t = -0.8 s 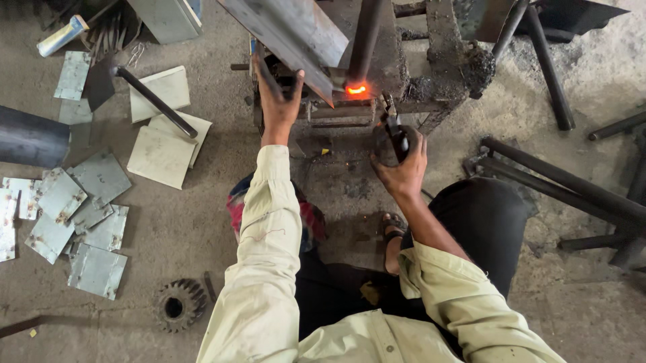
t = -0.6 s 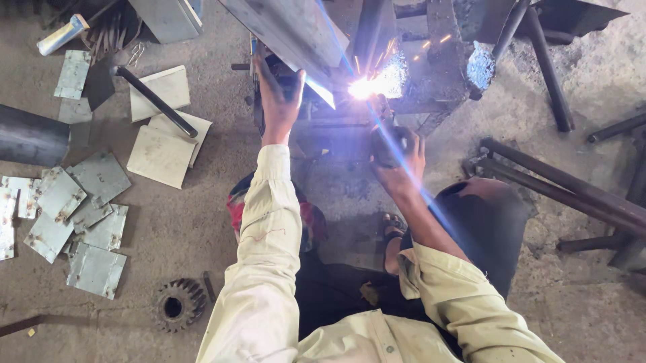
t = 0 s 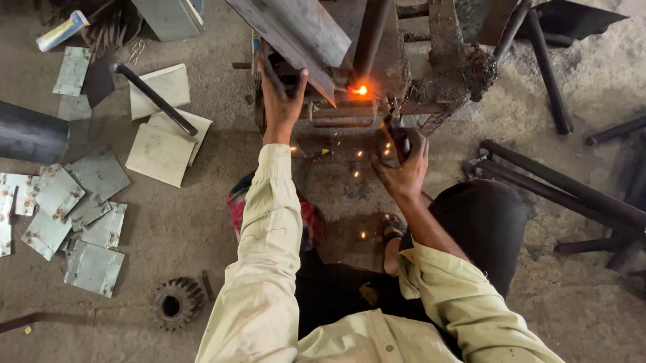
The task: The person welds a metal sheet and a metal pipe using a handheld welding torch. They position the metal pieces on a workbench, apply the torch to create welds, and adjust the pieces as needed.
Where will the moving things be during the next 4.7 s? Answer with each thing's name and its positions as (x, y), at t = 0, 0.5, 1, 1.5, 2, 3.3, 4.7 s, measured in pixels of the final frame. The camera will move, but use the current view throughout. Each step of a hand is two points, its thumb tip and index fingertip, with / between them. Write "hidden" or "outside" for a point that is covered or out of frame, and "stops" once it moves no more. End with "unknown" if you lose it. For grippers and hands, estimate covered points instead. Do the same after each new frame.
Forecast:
handheld welding torch: (399, 136) (421, 123) (449, 107) (412, 92) (402, 92) (411, 86) (411, 87)
bent grey metal sheet: (298, 37) (287, 34) (315, 25) (318, 21) (324, 24) stops
dark metal pipe: (369, 38) (380, 30) (390, 21) (404, 4) (403, 7) (404, 2) outside
left hand: (308, 69)/(264, 40) (309, 70)/(266, 39) (328, 53)/(288, 17) (331, 47)/(301, 8) (338, 41)/(304, 6) (337, 39)/(311, 12) (336, 35)/(313, 14)
right hand: (376, 154)/(409, 128) (385, 152)/(409, 126) (428, 142)/(464, 102) (395, 127)/(419, 79) (392, 129)/(412, 86) (395, 122)/(417, 77) (395, 118)/(413, 74)

